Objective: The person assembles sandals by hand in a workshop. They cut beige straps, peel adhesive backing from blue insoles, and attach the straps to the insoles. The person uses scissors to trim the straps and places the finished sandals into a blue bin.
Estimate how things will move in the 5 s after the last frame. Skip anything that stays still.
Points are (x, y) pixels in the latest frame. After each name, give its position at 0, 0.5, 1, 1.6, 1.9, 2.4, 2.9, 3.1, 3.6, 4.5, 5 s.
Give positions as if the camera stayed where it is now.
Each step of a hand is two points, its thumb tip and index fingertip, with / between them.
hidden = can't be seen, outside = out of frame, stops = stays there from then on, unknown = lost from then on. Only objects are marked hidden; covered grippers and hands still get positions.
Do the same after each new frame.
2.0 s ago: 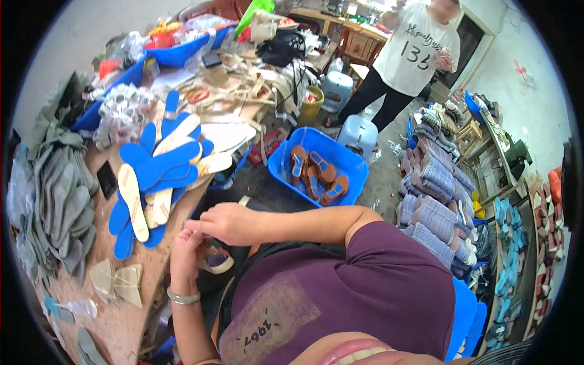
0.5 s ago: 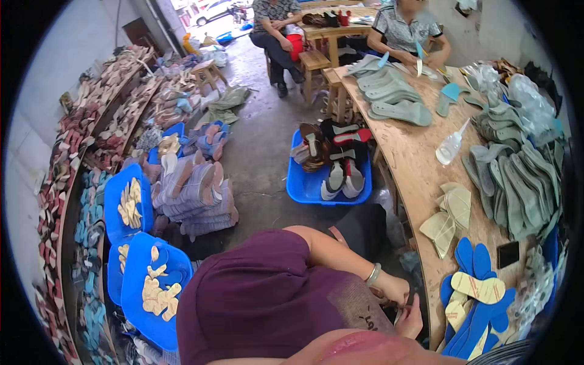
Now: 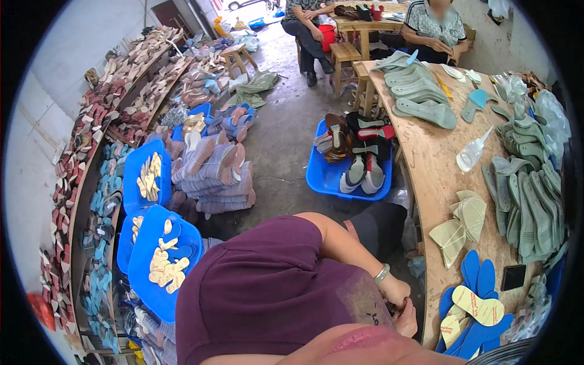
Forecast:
long beige and brown strap: (398, 310) (374, 220) (375, 255) (373, 257) (394, 276) (400, 286) (390, 256) (386, 254) (386, 252) (391, 257) (390, 281)
left hand: (395, 309)/(393, 307) (379, 120)/(379, 107) (296, 9)/outside (380, 6)/outside (386, 250)/(391, 239) (402, 291)/(394, 295) (402, 288)/(402, 291) (402, 287)/(401, 289) (401, 286)/(400, 289) (402, 284)/(402, 288) (410, 256)/(412, 270)
right hand: (402, 311)/(410, 297) (391, 303)/(396, 295) (388, 302)/(391, 296) (391, 300)/(393, 295) (401, 295)/(406, 287) (409, 298)/(418, 289) (407, 298)/(415, 289) (406, 295)/(415, 287) (406, 293)/(413, 286) (411, 301)/(415, 300) (405, 316)/(413, 310)

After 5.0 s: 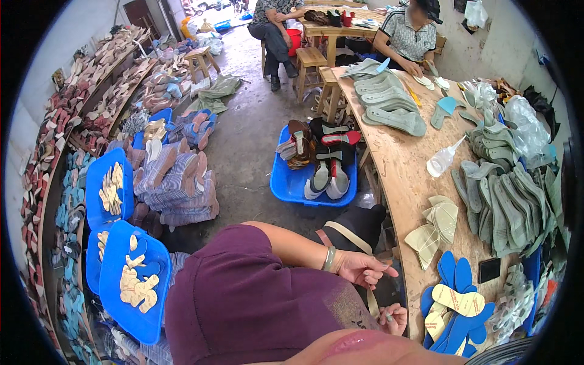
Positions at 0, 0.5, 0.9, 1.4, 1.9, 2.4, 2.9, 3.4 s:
long beige and brown strap: (370, 287) (375, 264) (368, 254) (375, 244) (355, 197) (356, 201) (349, 188) (359, 233)
left hand: (388, 263)/(390, 275) (379, 203)/(384, 214) (359, 178)/(365, 185) (331, 149)/(334, 151) (341, 155)/(346, 159) (363, 165)/(377, 169) (304, 115)/(314, 116) (381, 250)/(386, 259)
right hand: (389, 319)/(395, 312) (373, 339)/(373, 333) (369, 364)/(370, 360) outside (367, 360)/(368, 355) (347, 217)/(354, 204) (394, 264)/(394, 257) (385, 255)/(389, 244)

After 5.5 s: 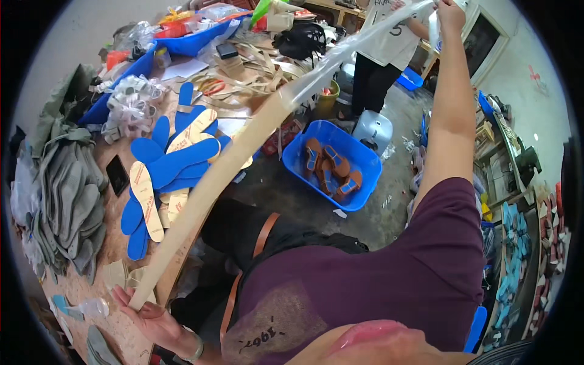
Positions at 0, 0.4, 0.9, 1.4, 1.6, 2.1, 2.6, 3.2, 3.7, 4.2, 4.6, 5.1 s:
long beige and brown strap: (210, 187) (137, 279) outside outside outside outside (144, 325) (188, 282) (193, 226) (219, 220) (227, 242) (219, 285)
left hand: (127, 305)/(119, 286) (108, 294)/(106, 274) outside outside outside outside (129, 284)/(133, 269) (182, 260)/(189, 252) (142, 338)/(134, 330) (144, 347)/(137, 346) (140, 344)/(132, 344) (180, 284)/(166, 267)
right hand: (438, 8)/(442, 12) (402, 117)/(400, 119) (298, 200)/(299, 199) (268, 194)/(264, 194) (278, 168)/(275, 168) (301, 169)/(301, 166) (315, 169)/(315, 164) (227, 268)/(205, 253) (241, 147)/(216, 142) (290, 107)/(282, 109) (287, 142)/(284, 144) (228, 277)/(214, 270)

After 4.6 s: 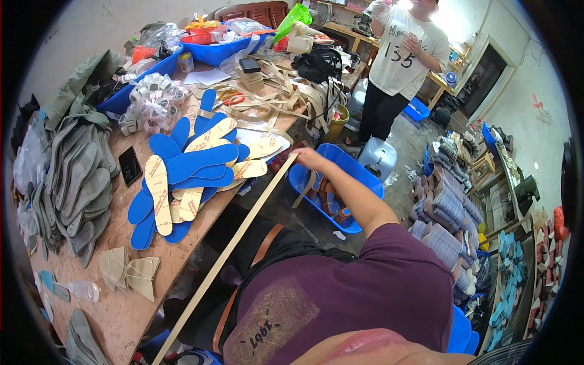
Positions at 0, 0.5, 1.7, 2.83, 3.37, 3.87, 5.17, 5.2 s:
long beige and brown strap: (228, 248) (220, 286) (213, 258) (217, 248) (223, 241) (220, 262) (178, 276) (177, 274)
orange-handled scissors: (232, 97) (232, 97) (232, 97) (232, 97) (232, 97) hidden (215, 267) (215, 267)
left hand: (127, 341)/(119, 340) (181, 282)/(169, 262) (213, 270)/(216, 269) (207, 271)/(211, 265) (213, 255)/(219, 252) (196, 270)/(200, 262) (179, 284)/(185, 276) (180, 283)/(185, 275)
right hand: (293, 158)/(289, 159) (230, 278)/(216, 272) (205, 236)/(201, 234) (229, 97)/(228, 96) (236, 86)/(229, 82) unknown

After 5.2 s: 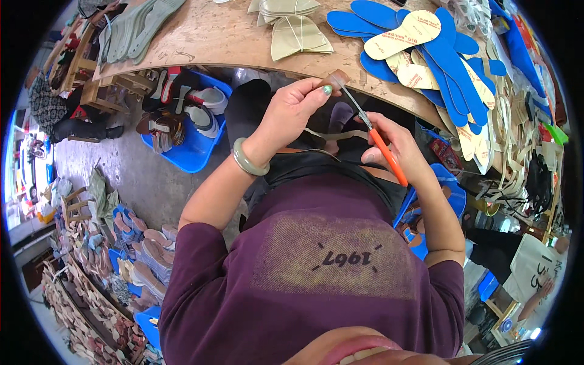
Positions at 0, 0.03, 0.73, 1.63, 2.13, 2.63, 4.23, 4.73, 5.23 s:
long beige and brown strap: (334, 84) (336, 83) (359, 82) (384, 53) (344, 74) (350, 69) (351, 75) (351, 75) (383, 156)
orange-handled scissors: (374, 135) (374, 135) (361, 63) (301, 8) stops
blue insole with cream backing: (402, 36) (402, 36) (402, 36) (401, 39) (411, 23) (322, 101) (322, 73) (322, 74) (356, 88)
left hand: (326, 89)/(337, 92) (327, 90)/(337, 93) (292, 102)/(310, 114) (301, 357)/(325, 325) (340, 61)/(348, 44) (343, 114)/(351, 81) (323, 53)/(327, 46) (321, 53)/(326, 47) (358, 72)/(350, 53)
right hand: (357, 162)/(363, 120) (357, 161)/(362, 119) (354, 82)/(360, 52) (431, 25)/(445, 20) (437, 7)/outside (376, 71)/(381, 40) (351, 57)/(345, 54) (354, 57)/(348, 56) (379, 113)/(354, 112)

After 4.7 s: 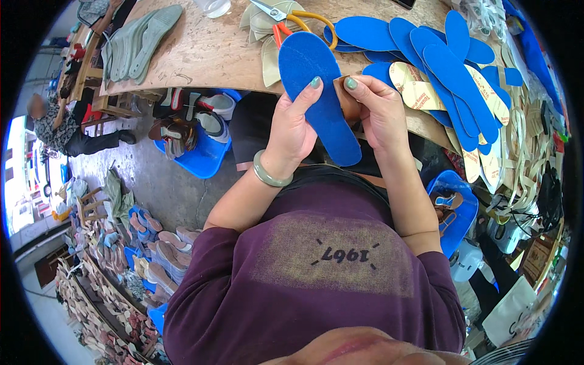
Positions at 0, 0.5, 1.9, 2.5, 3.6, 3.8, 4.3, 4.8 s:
long beige and brown strap: (349, 100) (381, 185) (343, 115) (356, 104) (340, 104) (336, 104) (336, 102) (339, 99)
orange-handled scissors: (292, 22) (292, 22) (315, 7) (345, 3) stops
blue insole with cream backing: (319, 99) (352, 114) (368, 5) outside outside (318, 6) (318, 7) (323, 10)
tied bundle of beige pieces: (265, 18) (265, 18) (265, 18) outside (281, 13) (283, 13) (277, 16) (286, 11)
tied bundle of beige pieces: (271, 64) (271, 64) (236, 64) (217, 66) stops
left hand: (314, 80)/(321, 70) (353, 103)/(347, 76) (233, 45)/(218, 29) outside (266, 14)/(254, 5) (266, 10)/(253, 3) (263, 9)/(255, 1) (277, 13)/(270, 9)
right hand: (352, 81)/(346, 78) (379, 142)/(355, 134) (348, 14)/(333, 18) outside/(359, 4) (292, 30)/(292, 22) (293, 35)/(293, 26) (296, 39)/(296, 29) (298, 36)/(299, 23)

